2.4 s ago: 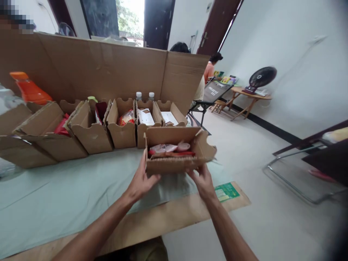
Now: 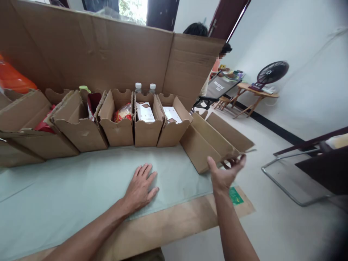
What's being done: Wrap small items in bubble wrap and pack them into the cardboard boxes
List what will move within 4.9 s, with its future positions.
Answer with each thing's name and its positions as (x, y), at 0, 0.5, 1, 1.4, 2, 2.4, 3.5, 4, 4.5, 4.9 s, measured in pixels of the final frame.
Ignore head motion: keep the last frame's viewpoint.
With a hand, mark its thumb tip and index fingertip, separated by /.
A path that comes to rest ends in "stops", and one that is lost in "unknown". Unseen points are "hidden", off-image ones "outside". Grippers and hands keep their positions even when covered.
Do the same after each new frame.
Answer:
cardboard box with red snack packets: (215, 143) (191, 136) (167, 129) stops
cardboard box with white carton: (173, 121) (173, 121) (173, 121) (173, 121) (214, 214) (185, 196) (137, 141) (137, 141) (126, 144) (126, 144)
bubble wrap strip: hidden hidden hidden hidden hidden hidden hidden outside outside (53, 225)
left hand: (155, 186)/(156, 173) (155, 187)/(157, 173) (155, 187)/(156, 173) (154, 181)/(152, 165) (153, 177)/(153, 159) (142, 200)/(137, 171) (110, 181)/(103, 159) outside outside (69, 247)/(79, 212)

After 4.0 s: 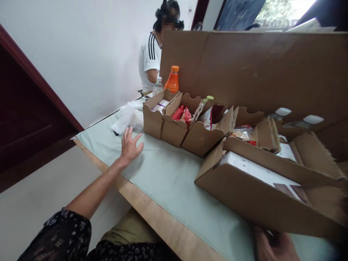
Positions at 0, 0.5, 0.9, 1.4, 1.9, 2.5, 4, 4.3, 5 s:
cardboard box with white carton: (269, 188) (259, 186) stops
bubble wrap strip: (128, 122) (132, 150) (188, 211) (194, 222) (197, 220) (193, 212) (173, 209) (172, 186) (169, 186)
left hand: (143, 145)/(145, 138) (130, 150)/(133, 143) (188, 238)/(197, 214) (187, 229)/(193, 210) (159, 180)/(161, 167) (177, 213)/(185, 200) (165, 210)/(173, 195) (159, 205)/(164, 190) (158, 212)/(165, 195)
right hand: (253, 222)/(261, 226) (272, 231)/(284, 226) (188, 240)/(191, 217) (200, 247)/(190, 226) (265, 260)/(258, 250) (188, 215)/(187, 198) outside/(169, 246) (190, 221)/(185, 199) (174, 218)/(167, 212)

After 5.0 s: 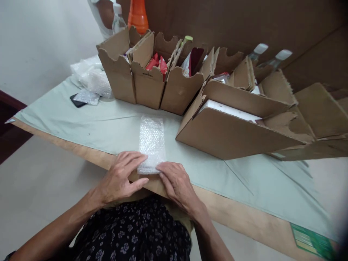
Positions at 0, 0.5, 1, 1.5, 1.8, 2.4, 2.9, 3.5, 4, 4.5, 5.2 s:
cardboard box with white carton: (238, 121) (238, 121) (238, 121) (238, 121) (238, 121) (238, 121) (238, 121) (238, 121) (238, 121) (173, 147) (254, 171)
bubble wrap strip: (152, 145) (152, 148) (155, 154) (151, 165) (161, 171) (257, 90) (211, 102) (207, 108) (205, 106) (143, 129) (206, 163)
left hand: (145, 171)/(149, 155) (141, 160)/(144, 152) (144, 158)/(146, 149) (148, 166)/(148, 151) (159, 168)/(157, 155) (174, 140)/(175, 128) (172, 146)/(179, 138) (172, 146)/(178, 141) (195, 135)/(186, 111) (143, 157)/(135, 141) (197, 199)/(191, 163)
right hand: (161, 172)/(154, 169) (161, 172)/(156, 165) (160, 169)/(159, 158) (161, 171)/(155, 168) (175, 181)/(175, 162) (282, 89)/(276, 83) (215, 93)/(208, 95) (208, 99)/(207, 101) (266, 157)/(277, 144) (206, 178)/(225, 153) (288, 192)/(290, 174)

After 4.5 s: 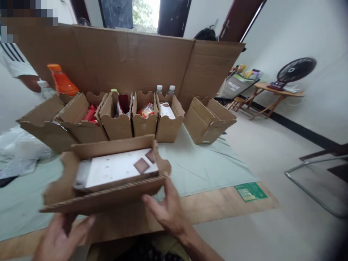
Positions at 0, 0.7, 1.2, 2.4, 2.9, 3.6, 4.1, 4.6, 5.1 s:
cardboard box with red snack packets: (209, 121) (209, 121) (209, 121) (209, 121) (209, 121) (209, 121) (209, 121) (220, 122) (217, 120)
cardboard box with white carton: (111, 178) (174, 165) (202, 165) (210, 150) (207, 141) (204, 131) (195, 120) (191, 114) (191, 114)
bubble wrap strip: (83, 175) (148, 175) (169, 161) (203, 168) hidden hidden hidden hidden hidden
left hand: (94, 202)/(85, 189) (155, 212)/(141, 182) (173, 186)/(165, 166) (195, 219)/(211, 192) (184, 183)/(182, 163) (188, 156)/(185, 145) (184, 139)/(183, 143) (157, 166)/(154, 168) (154, 164)/(153, 165)
right hand: (146, 189)/(153, 162) (198, 168)/(198, 155) (216, 194)/(228, 180) unknown

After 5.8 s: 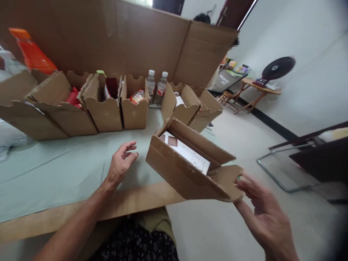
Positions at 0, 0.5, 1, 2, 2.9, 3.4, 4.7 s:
cardboard box with white carton: (190, 161) (164, 140) (165, 124) (154, 125) stops
bubble wrap strip: hidden hidden hidden (9, 173) (116, 175) (128, 177) (131, 181)
left hand: (138, 153)/(136, 143) (140, 151)/(136, 137) (135, 150)/(130, 136) outside (112, 162)/(115, 159) (88, 172)/(89, 169) (99, 175)/(98, 175)
right hand: (235, 197)/(240, 175) (181, 156)/(183, 150) (169, 151)/(172, 147) (174, 152)/(175, 143) (123, 197)/(121, 187) (164, 169)/(160, 170) (157, 172)/(158, 174)

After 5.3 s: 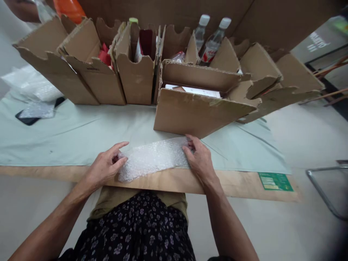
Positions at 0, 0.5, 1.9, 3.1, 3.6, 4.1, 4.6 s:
bubble wrap strip: (154, 158) (150, 165) (160, 158) (158, 168) (279, 132) (237, 96) (228, 100)
left hand: (126, 157)/(128, 144) (122, 184)/(131, 173) (147, 165)/(152, 161) (159, 173)/(162, 168) (164, 154)/(165, 144) (163, 153)/(168, 152) (164, 154)/(168, 153)
right hand: (184, 146)/(184, 136) (167, 174)/(167, 154) (159, 185)/(157, 175) (169, 183)/(173, 162) (293, 123)/(301, 120) (250, 92)/(252, 92) (228, 94)/(226, 99)

